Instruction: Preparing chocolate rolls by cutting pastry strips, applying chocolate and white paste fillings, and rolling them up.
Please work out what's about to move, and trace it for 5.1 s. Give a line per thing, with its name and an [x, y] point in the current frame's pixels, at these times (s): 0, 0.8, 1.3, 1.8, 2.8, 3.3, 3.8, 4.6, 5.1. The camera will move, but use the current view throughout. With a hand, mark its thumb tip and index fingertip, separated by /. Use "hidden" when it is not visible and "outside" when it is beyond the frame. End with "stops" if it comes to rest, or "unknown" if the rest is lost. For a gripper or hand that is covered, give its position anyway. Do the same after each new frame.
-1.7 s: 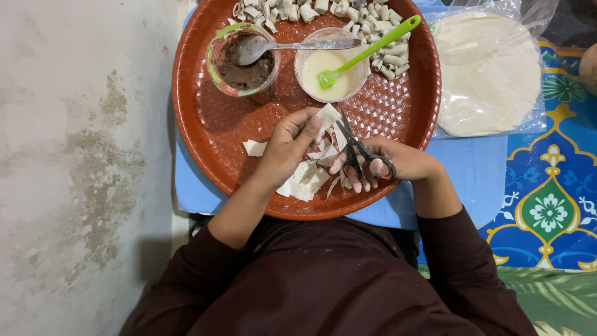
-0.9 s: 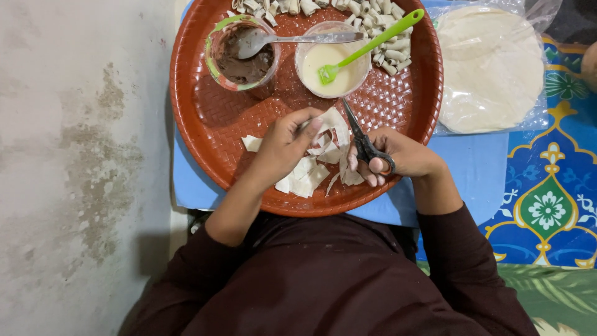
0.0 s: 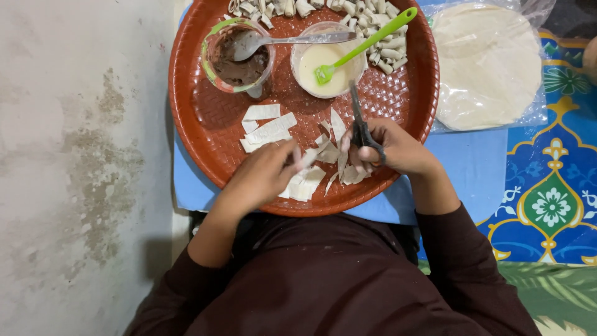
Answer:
black-handled scissors: [362, 131] [381, 116] [400, 120] stops
metal spoon: [287, 41] [287, 41] [287, 41] [285, 43] [285, 38] [369, 66] [369, 112] [368, 115] [348, 75]
pale pastry strip: [273, 128] [300, 122] [293, 122] [287, 116] [291, 112] [303, 113] [314, 113] [311, 121] [310, 122]
left hand: [294, 172]/[292, 162] [300, 130]/[300, 106] [291, 130]/[305, 122] [284, 129]/[295, 118] [288, 124]/[293, 106] [295, 123]/[300, 99] [301, 130]/[310, 108] [296, 134]/[306, 108] [293, 131]/[304, 107]
right hand: [357, 157]/[347, 150] [401, 130]/[396, 108] [355, 110]/[355, 116] [298, 51]/[299, 24] [289, 25]/[290, 27] [419, 47]/[402, 54] [417, 96]/[406, 101] [414, 100]/[406, 102] [399, 60]/[395, 61]

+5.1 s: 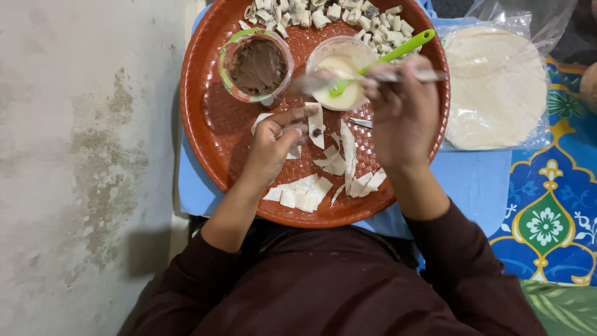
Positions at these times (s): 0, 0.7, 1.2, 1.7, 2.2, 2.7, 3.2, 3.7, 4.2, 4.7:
metal spoon: [359, 79] [298, 53] stops
pale pastry strip: [315, 124] [319, 122] [330, 117] [333, 119] [331, 119] [333, 117] [333, 118] [333, 117] [335, 115] [339, 116]
left hand: [299, 133]/[311, 109] [302, 123]/[315, 101] [316, 122]/[326, 103] [323, 126]/[333, 109] [322, 125]/[330, 108] [322, 126]/[332, 111] stops
right hand: [411, 67]/[406, 68] [351, 117]/[353, 112] [336, 129]/[336, 132] [337, 121]/[342, 121] [338, 127]/[338, 127] [336, 127]/[340, 128] [337, 127]/[344, 126] [342, 123]/[339, 126] [341, 123]/[345, 122] [345, 120]/[344, 125]

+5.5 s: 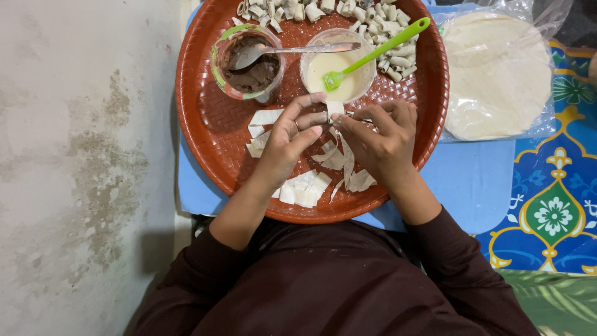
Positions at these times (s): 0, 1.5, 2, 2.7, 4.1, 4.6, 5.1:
green silicone brush: [376, 52] [376, 78] [389, 78] [395, 78] [384, 81] stops
clear cup of white paste: [338, 66] [336, 84] stops
pale pastry strip: [335, 110] [319, 115] [317, 119] [317, 121] [325, 115] [341, 101] [339, 99]
left hand: [318, 130]/[322, 99] [313, 118]/[299, 99] [309, 123]/[294, 106] [309, 123]/[295, 107] [321, 125]/[305, 105] [343, 107]/[326, 89] [338, 107]/[326, 88]
right hand: [346, 114]/[345, 121] [372, 93]/[376, 71] [405, 71]/[392, 69] [419, 65]/[408, 64] [402, 73]/[461, 50] [341, 108]/[347, 101] [346, 101]/[348, 102]

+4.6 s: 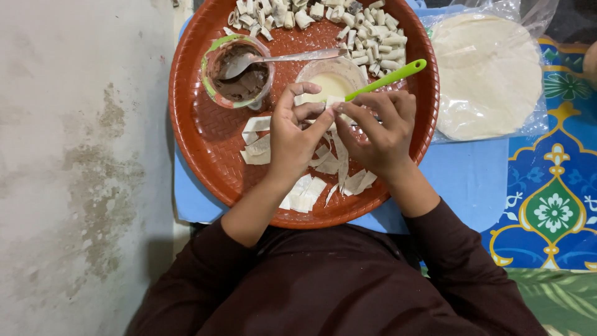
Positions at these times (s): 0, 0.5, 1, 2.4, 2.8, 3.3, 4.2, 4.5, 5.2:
left hand: [335, 110]/[318, 93] [331, 110]/[318, 92] [322, 110]/[316, 91] [323, 118]/[309, 92] [327, 117]/[313, 93] [329, 110]/[313, 91] [334, 111]/[317, 93] stops
right hand: [334, 111]/[340, 104] [339, 104]/[340, 106] [340, 101]/[341, 106] [341, 101]/[343, 105] [343, 102]/[342, 101] [340, 104]/[341, 101] [357, 109]/[339, 94] [359, 112]/[335, 101] [373, 110]/[342, 103]

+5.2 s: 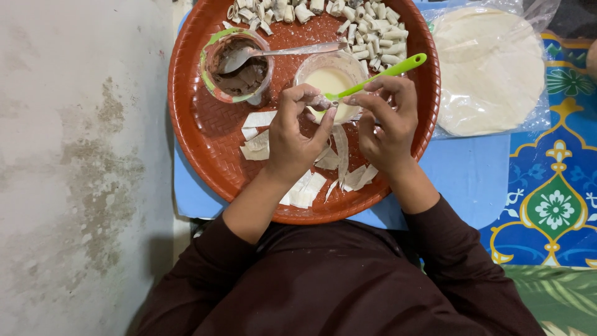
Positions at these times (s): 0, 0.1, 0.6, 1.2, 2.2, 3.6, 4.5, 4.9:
pale pastry strip: [334, 104] [334, 104] [333, 103] [333, 107] [332, 115] [330, 137] hidden hidden
pale pastry strip: [260, 119] [260, 119] [260, 119] [260, 119] [260, 119] [260, 119] [292, 115] [282, 116]
left hand: [334, 109]/[317, 94] [335, 110]/[318, 95] [334, 108]/[313, 92] [328, 106]/[303, 87] [327, 117]/[320, 95] [322, 140]/[321, 134] [289, 122]/[292, 120] [278, 122]/[278, 124]
right hand: [374, 107]/[344, 99] [372, 107]/[341, 99] [374, 104]/[349, 103] [340, 110]/[360, 83] [419, 43]/[479, 12] [337, 126]/[338, 80] [291, 51]/[285, 33] [294, 59]/[288, 52]

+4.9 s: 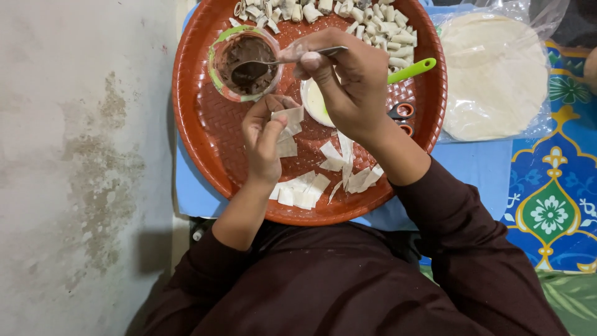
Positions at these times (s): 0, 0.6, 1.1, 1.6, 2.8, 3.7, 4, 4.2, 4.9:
metal spoon: [285, 62] [282, 48] [285, 35] [324, 40] [335, 38] [360, 60] [380, 69] [397, 75] [407, 90]
pale pastry strip: [288, 116] [281, 117] [283, 116] [300, 112] [293, 114] [306, 106] [319, 110] stops
left hand: [283, 121]/[283, 123] [284, 121]/[285, 124] [287, 120]/[288, 121] [304, 120]/[303, 115] [300, 121]/[296, 120] [317, 127]/[310, 105] [320, 125]/[311, 116] [318, 121]/[310, 109] [319, 120]/[315, 94]
right hand: [303, 58]/[297, 51] [298, 19]/[283, 30] outside [383, 13]/[367, 19] [392, 30]/[381, 24] [431, 38]/[417, 51] [462, 52]/[442, 64] [475, 65]/[458, 73] [483, 88]/[468, 88]

